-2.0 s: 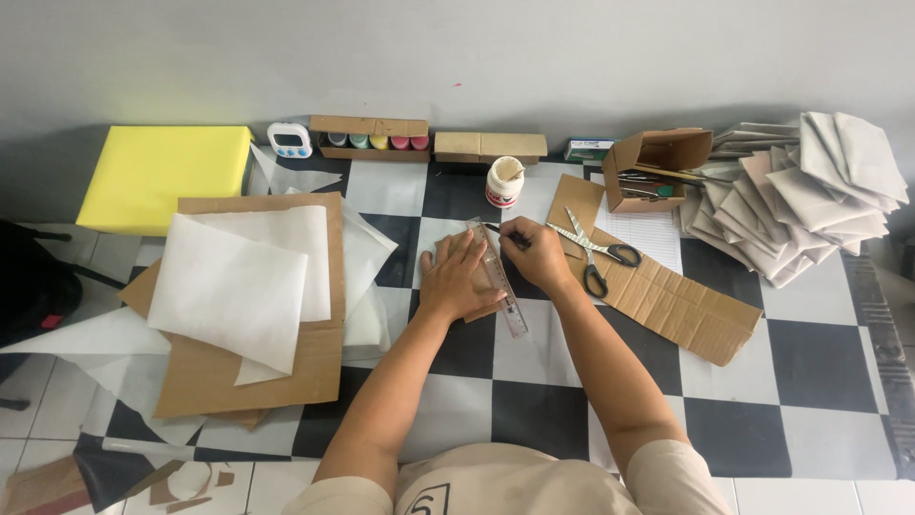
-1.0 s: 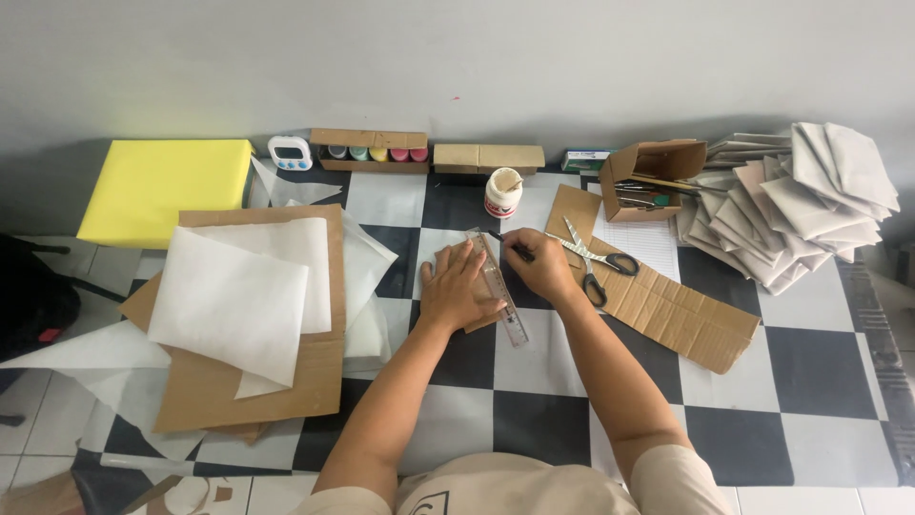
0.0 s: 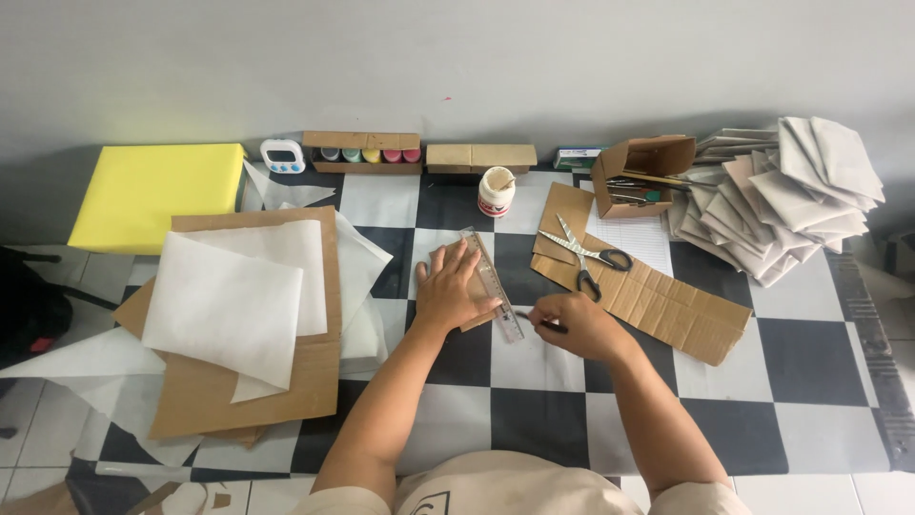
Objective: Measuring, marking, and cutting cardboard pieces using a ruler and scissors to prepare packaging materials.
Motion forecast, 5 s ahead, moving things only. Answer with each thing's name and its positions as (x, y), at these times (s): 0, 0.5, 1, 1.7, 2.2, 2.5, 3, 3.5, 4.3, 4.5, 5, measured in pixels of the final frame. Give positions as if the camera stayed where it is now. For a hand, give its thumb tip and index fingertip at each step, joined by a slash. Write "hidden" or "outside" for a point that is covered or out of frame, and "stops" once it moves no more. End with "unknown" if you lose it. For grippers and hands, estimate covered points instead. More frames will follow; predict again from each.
black pen: (543, 323) (659, 204) (649, 210) stops
black-handled scissors: (579, 252) (579, 252) (579, 252) (586, 256) (549, 288) (522, 306) (525, 311) (534, 307) stops
small wide cardboard rectangle: (465, 286) (465, 286) (465, 286) (436, 246) (457, 251) (449, 247) (478, 264) (486, 263) stops
left hand: (499, 301)/(478, 252) (473, 275)/(453, 250) (460, 282)/(434, 273) (417, 237)/(417, 231) (460, 245)/(444, 236) (449, 243)/(434, 235) (478, 256)/(464, 244) (486, 255)/(475, 242) stops
right hand: (541, 327)/(531, 324) (687, 190)/(705, 187) (639, 222)/(671, 188) (589, 287)/(603, 255) (540, 320)/(546, 285) (515, 338)/(510, 304) (518, 339)/(513, 306) (526, 334)/(522, 305) stops

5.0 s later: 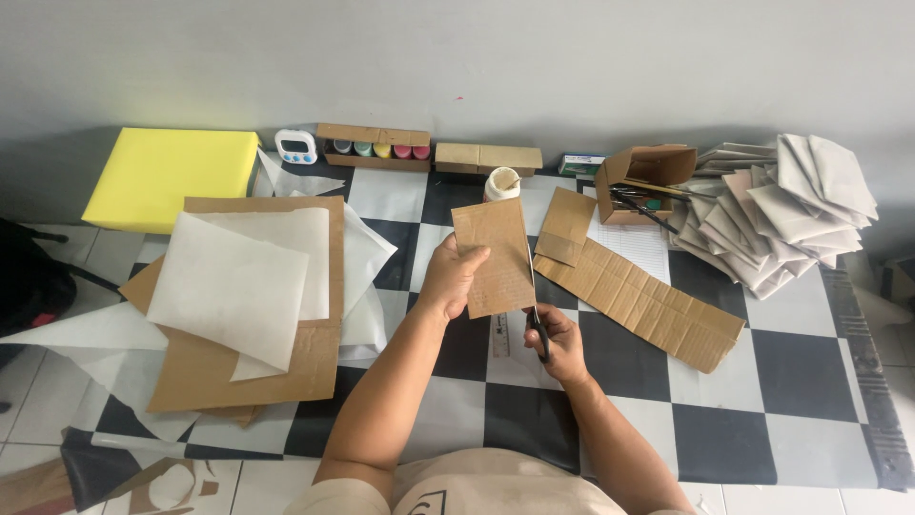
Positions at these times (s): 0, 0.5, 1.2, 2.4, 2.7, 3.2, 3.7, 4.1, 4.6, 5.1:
black-handled scissors: (535, 305) (539, 302) (546, 303) (548, 301) (549, 300) (551, 301) (552, 301) (553, 301) (555, 302) (560, 297)
small wide cardboard rectangle: (493, 257) (498, 260) (505, 264) (511, 269) (512, 271) (514, 271) (516, 274) (517, 273) (519, 274) (523, 280)
left hand: (492, 250)/(482, 235) (496, 253)/(488, 239) (500, 256)/(494, 242) (507, 262)/(502, 247) (510, 265)/(505, 249) (511, 263)/(507, 249) (512, 268)/(508, 253) (513, 266)/(511, 251) (514, 268)/(511, 253) (519, 272)/(514, 258)

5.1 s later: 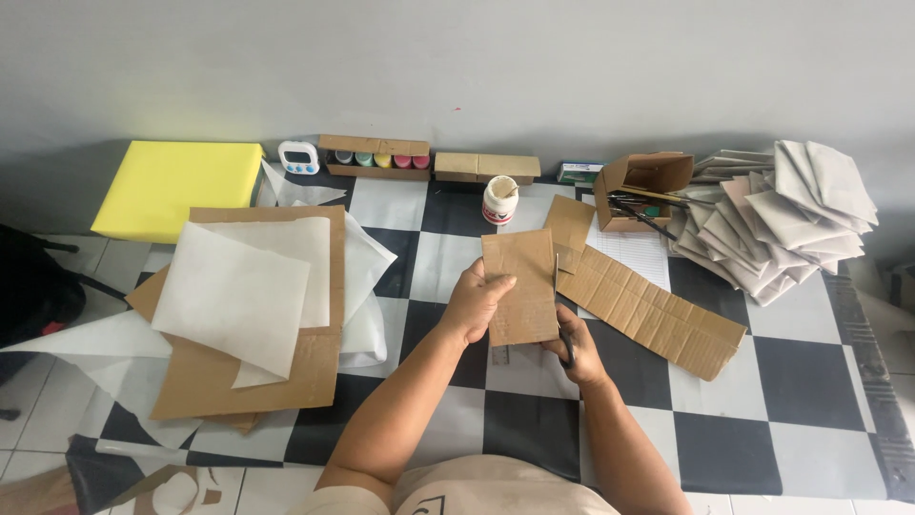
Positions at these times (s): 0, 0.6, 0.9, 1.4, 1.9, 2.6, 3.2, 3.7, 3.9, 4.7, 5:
black-handled scissors: (558, 305) (559, 301) (560, 300) (563, 301) (562, 301) (567, 301) (572, 300) (571, 299) (572, 298) (637, 285) (609, 272)
small wide cardboard rectangle: (520, 288) (523, 293) (523, 294) (528, 295) (528, 295) (531, 298) (536, 304) (535, 305) (538, 308) (490, 275) (466, 260)
left hand: (515, 280)/(511, 266) (520, 285)/(517, 270) (523, 287)/(518, 271) (526, 289)/(522, 272) (525, 290)/(522, 272) (526, 294)/(523, 278) (533, 299)/(529, 285) (534, 297)/(529, 284) (536, 301)/(530, 288) (487, 266)/(483, 254) (450, 243)/(451, 236)
right hand: (536, 336)/(534, 315) (536, 334)/(542, 317) (538, 333)/(543, 319) (540, 330)/(545, 313) (537, 331)/(545, 310) (539, 328)/(545, 310) (544, 324)/(549, 311) (541, 325)/(548, 311) (544, 325)/(550, 308) (594, 293)/(621, 275) (583, 286)/(611, 266)

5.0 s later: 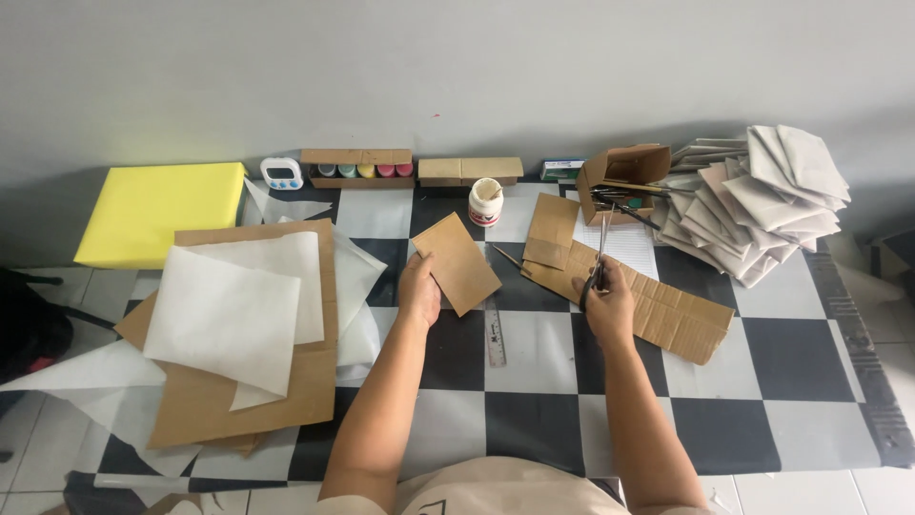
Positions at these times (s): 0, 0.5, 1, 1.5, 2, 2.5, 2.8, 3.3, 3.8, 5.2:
black-handled scissors: (598, 265) (604, 242) (593, 240) (580, 256) (591, 260) (636, 282) (581, 297) (462, 305) (606, 293) (606, 291)
small wide cardboard rectangle: (456, 263) (448, 268) (448, 268) (448, 268) (448, 268) (448, 268) (456, 274) (438, 287) (433, 306) (433, 306)
small narrow cardboard rectangle: (550, 230) (550, 230) (547, 228) (554, 235) (570, 235) (604, 241) (529, 270) (416, 295) (438, 307) (438, 307)
long creased cardboard strip: (635, 302) (635, 302) (635, 302) (635, 302) (635, 302) (635, 302) (635, 302) (635, 302) (635, 302) (478, 258)
left hand: (439, 248)/(439, 241) (537, 255)/(516, 226) (538, 253)/(520, 201) (544, 243)/(518, 209) (566, 236)/(550, 215) (558, 232)/(553, 216) (431, 243)/(434, 234) (416, 254)/(412, 247) (518, 248)/(510, 238) (373, 275)/(395, 261)
right hand: (573, 281)/(599, 259) (584, 267)/(617, 247) (580, 269)/(613, 246) (570, 274)/(596, 246) (571, 277)/(597, 249) (615, 273)/(637, 268) (558, 289)/(575, 291) (470, 298)/(484, 294) (591, 284)/(608, 280) (569, 280)/(591, 268)

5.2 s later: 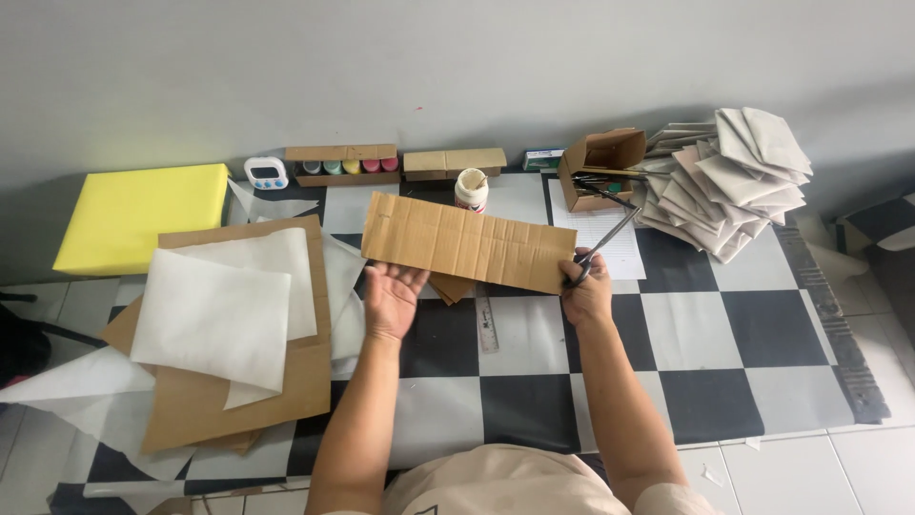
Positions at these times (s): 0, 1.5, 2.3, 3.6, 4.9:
clear plastic ruler: (486, 312) (486, 312) (486, 312) (500, 275) (512, 260)
black-handled scissors: (596, 250) (555, 242) stops
small wide cardboard rectangle: (448, 290) (431, 268) (572, 246) stops
small narrow cardboard rectangle: (459, 285) (438, 256) (578, 239) stops
long creased cardboard strip: (469, 243) (325, 277) (352, 272) (374, 270) (424, 269)
left hand: (365, 265)/(386, 250) (379, 258)/(378, 262) (404, 259)/(405, 265) (421, 262)/(426, 274) (508, 281)/(504, 245)
right hand: (558, 262)/(577, 250) (432, 303)/(451, 251) (538, 274)/(556, 244) (532, 276)/(523, 272) (516, 320)/(526, 294)

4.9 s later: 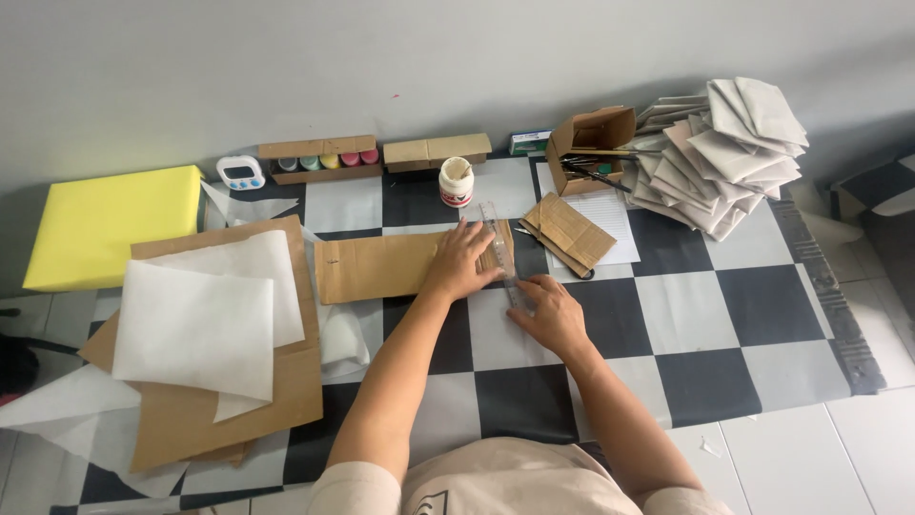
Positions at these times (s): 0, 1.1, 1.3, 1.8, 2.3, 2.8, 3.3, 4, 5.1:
black pen: (600, 177) (600, 177) (600, 177) (600, 177) (600, 177) (600, 177) (600, 177) (535, 227) (552, 287)
small wide cardboard rectangle: (562, 242) (562, 242) (562, 242) (562, 242) (562, 242) (562, 242) (569, 253) (589, 239) (589, 239)
right hand: (511, 312)/(520, 285) (505, 312)/(509, 296) (505, 311)/(509, 296) (503, 313)/(509, 297) (505, 312)/(509, 297) (504, 312)/(510, 297) (609, 215)/(627, 211) (533, 230)/(541, 225) (550, 289)/(553, 289)

